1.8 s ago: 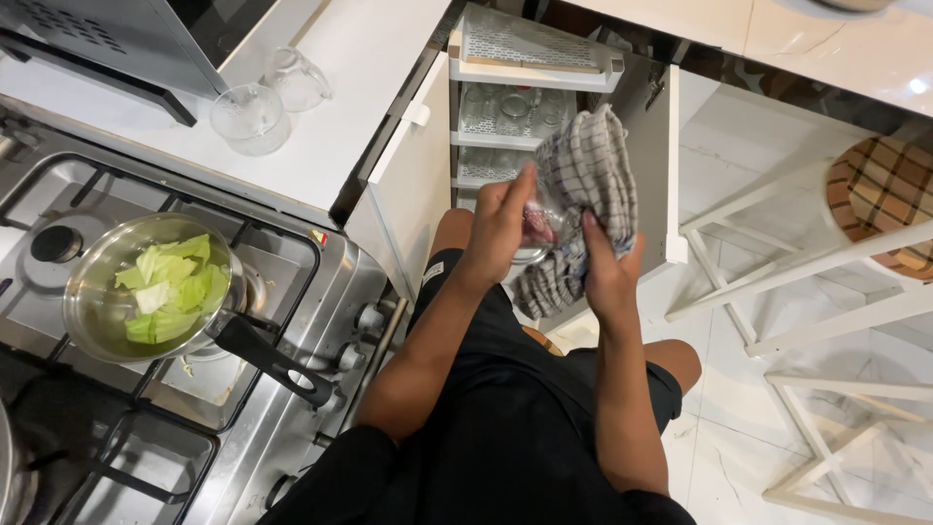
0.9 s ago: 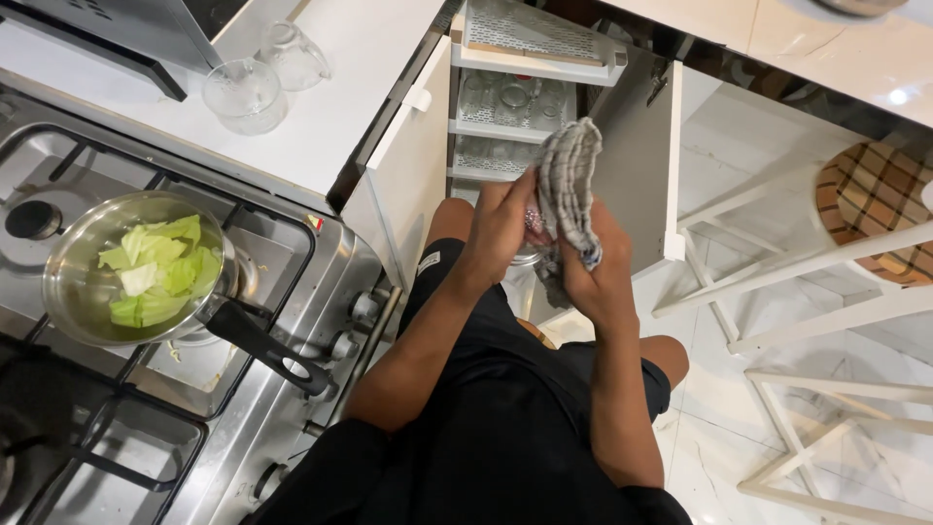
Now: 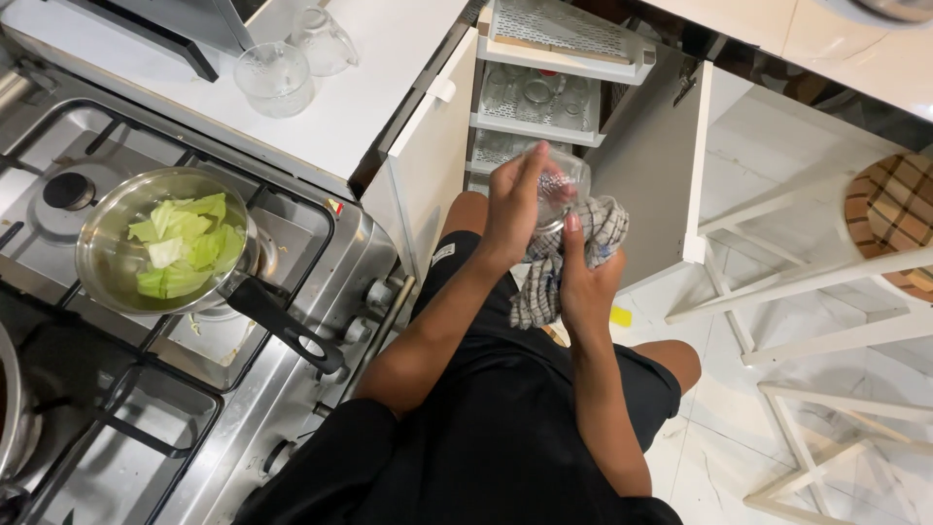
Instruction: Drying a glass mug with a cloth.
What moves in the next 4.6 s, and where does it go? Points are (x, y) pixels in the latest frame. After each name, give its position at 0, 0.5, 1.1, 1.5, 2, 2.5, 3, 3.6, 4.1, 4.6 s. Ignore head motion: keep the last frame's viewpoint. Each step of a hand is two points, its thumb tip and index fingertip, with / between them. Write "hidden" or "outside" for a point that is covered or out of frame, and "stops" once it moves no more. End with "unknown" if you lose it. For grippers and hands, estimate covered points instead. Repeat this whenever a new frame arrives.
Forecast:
checked dish cloth: (571, 255) (598, 218) (624, 210) (604, 199) (560, 265) (647, 228) (631, 235) (628, 222) (599, 246) (594, 279)
clear glass mug: (557, 193) (563, 223) (578, 212) (568, 221) (559, 193) (612, 246) (597, 194) (584, 197) (563, 191) (582, 221)
left hand: (534, 145)/(555, 176) (560, 166)/(563, 219) (555, 174)/(565, 188) (547, 165)/(561, 196) (514, 164)/(533, 180) (645, 226)/(626, 259) (559, 162)/(572, 227) (538, 169)/(564, 206) (516, 161)/(552, 184) (548, 191)/(578, 217)
right hand: (570, 222)/(564, 227) (573, 239)/(596, 211) (605, 233)/(601, 219) (601, 221)/(594, 209) (599, 225)/(569, 230) (653, 249)/(626, 258) (630, 254)/(609, 241) (618, 249)/(603, 231) (622, 246)/(604, 226) (661, 222)/(623, 217)

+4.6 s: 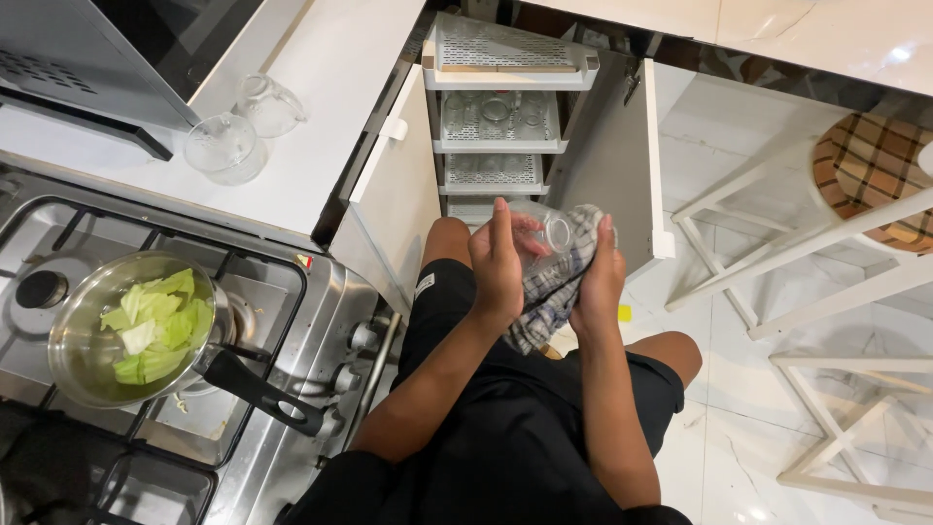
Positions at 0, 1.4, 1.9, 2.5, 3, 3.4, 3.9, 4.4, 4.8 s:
checked dish cloth: (557, 284) (568, 323) (542, 300) (521, 244) (400, 98) (383, 93) (373, 87) (498, 209) (542, 257)
clear glass mug: (535, 230) (588, 245) (520, 229) (505, 169) (331, 49) (300, 39) (280, 37) hidden hidden
left hand: (497, 206)/(532, 226) (570, 246)/(571, 258) (498, 196)/(511, 224) (473, 221)/(504, 222) (518, 252)/(532, 268) (526, 254)/(540, 280) (535, 258)/(544, 286) (493, 244)/(534, 244) (497, 241)/(510, 242)
right hand: (611, 221)/(575, 220) (621, 240)/(593, 227) (540, 260)/(548, 253) (536, 180)/(540, 193) (369, 38)/(379, 43) (332, 33)/(337, 32) (325, 35)/(344, 19) (520, 152)/(514, 154) (589, 230)/(570, 229)

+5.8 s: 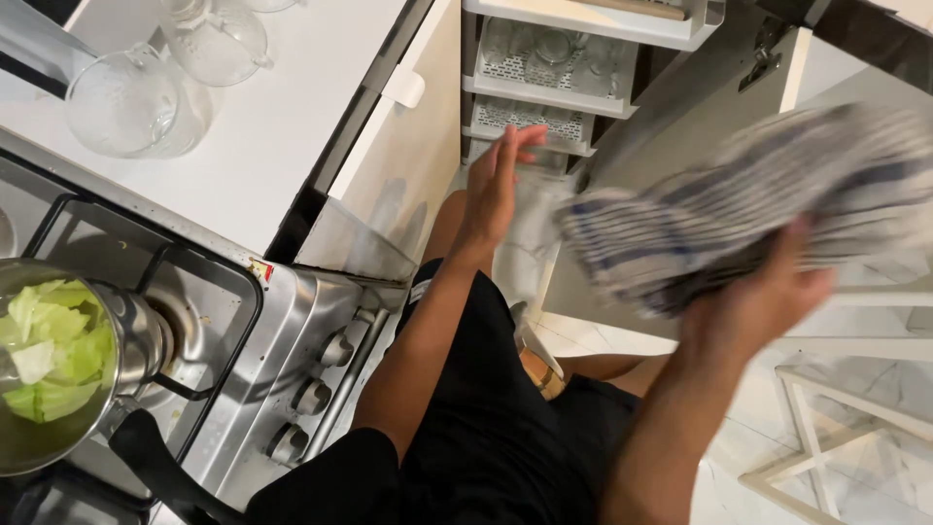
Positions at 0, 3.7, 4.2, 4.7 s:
checked dish cloth: (744, 204) hidden hidden (897, 81)

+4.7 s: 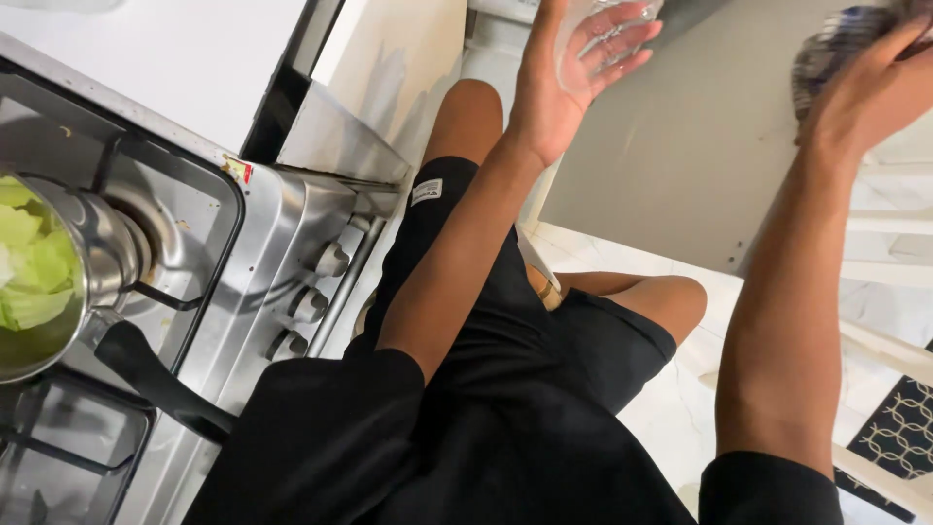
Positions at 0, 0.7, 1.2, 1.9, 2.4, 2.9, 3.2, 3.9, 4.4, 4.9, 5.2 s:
checked dish cloth: (834, 55) (725, 109) (581, 228) (641, 174) (595, 185) (543, 240) (530, 237) (577, 224) (574, 214) (564, 174) (539, 210)
clear glass mug: (601, 36) (687, 65) (660, 135) (643, 150) (607, 142) (589, 152) (554, 153) (599, 147) (563, 118) (578, 121) (576, 155)
left hand: outside (696, 47)/(692, 10) (681, 156)/(704, 103) (615, 121)/(692, 121) (581, 78)/(631, 88) (574, 75)/(595, 94) (549, 76)/(562, 86) (612, 147)/(645, 105) (547, 39)/(576, 64) (537, 70)/(579, 75) (550, 95)/(579, 102)
right hand: (921, 12)/(902, 23) (673, 133)/(686, 117) (638, 168)/(656, 141) (608, 183)/(621, 158) (565, 184)/(583, 156) (624, 155)/(585, 135) (619, 171)/(569, 143) (632, 179)/(621, 142) (609, 175)/(615, 147) (609, 190)/(591, 179) (542, 221)/(551, 140)

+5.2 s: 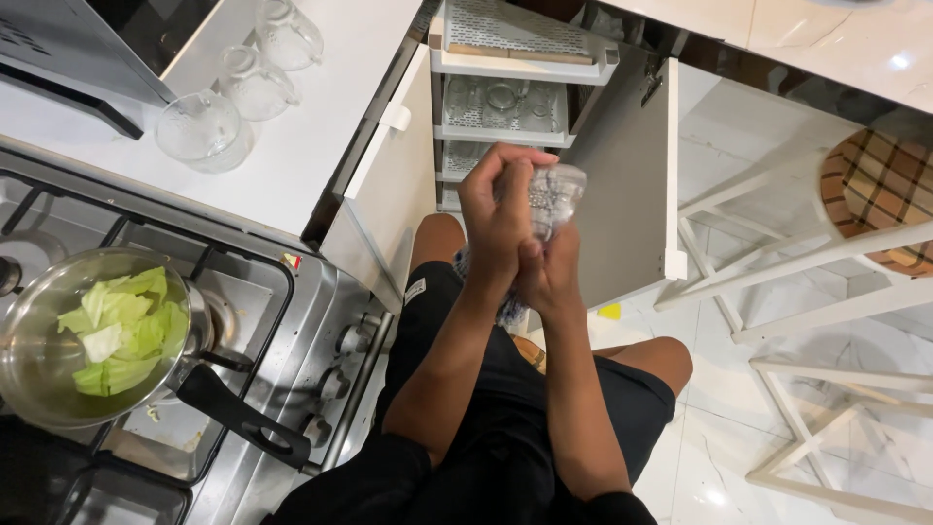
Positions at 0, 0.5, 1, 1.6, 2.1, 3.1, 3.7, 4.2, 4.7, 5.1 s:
checked dish cloth: (528, 241) (569, 247) (564, 304) (563, 237) (574, 318) (609, 244) (604, 294) (610, 289) (624, 287) (620, 281)
clear glass mug: (547, 197) (593, 196) (590, 218) (577, 193) (594, 222) (652, 180) (542, 165) (588, 211) (611, 231) (607, 226)
left hand: (521, 160)/(542, 162) (570, 173)/(589, 154) (611, 206)/(623, 191) (534, 150)/(576, 162) (590, 193)/(609, 189) (621, 201)/(624, 148) (503, 135)/(541, 119) (593, 176)/(604, 173) (633, 207)/(631, 196) (617, 197)/(622, 187)
right hand: (529, 243)/(528, 192) (583, 201)/(577, 190) (655, 202)/(610, 185) (541, 275)/(559, 216) (656, 214)/(614, 195) (628, 205)/(657, 176) (607, 258)/(624, 223) (622, 246)/(631, 207) (649, 233)/(650, 213) (645, 225)/(644, 206)

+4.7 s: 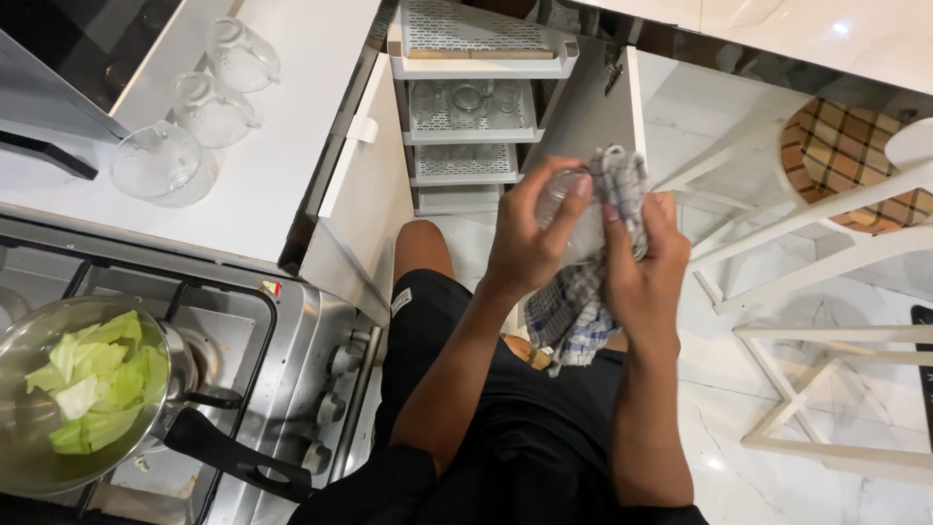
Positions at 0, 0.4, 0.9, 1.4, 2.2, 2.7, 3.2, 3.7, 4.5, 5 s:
checked dish cloth: (590, 270) (585, 265) (612, 249) (617, 234) (632, 261) (617, 301) (546, 311) (538, 319) (517, 282) (507, 279)
clear glass mug: (571, 216) (566, 211) (572, 224) (583, 224) (586, 208) (573, 224) (529, 255) (485, 265) (478, 245) (470, 240)
left hand: (589, 190)/(587, 179) (573, 181)/(577, 170) (569, 195)/(577, 177) (600, 175)/(604, 195) (562, 161)/(582, 175) (559, 177)/(572, 193) (533, 221)/(527, 242) (490, 227)/(501, 238) (501, 226)/(482, 217) (492, 225)/(486, 215)
right hand: (608, 213)/(607, 194) (604, 206)/(600, 188) (573, 260)/(609, 211) (629, 256)/(637, 237) (631, 227)/(647, 209) (684, 246)/(687, 216) (564, 242)/(566, 259) (597, 238)/(570, 230) (531, 257)/(531, 247) (523, 266)/(522, 256)

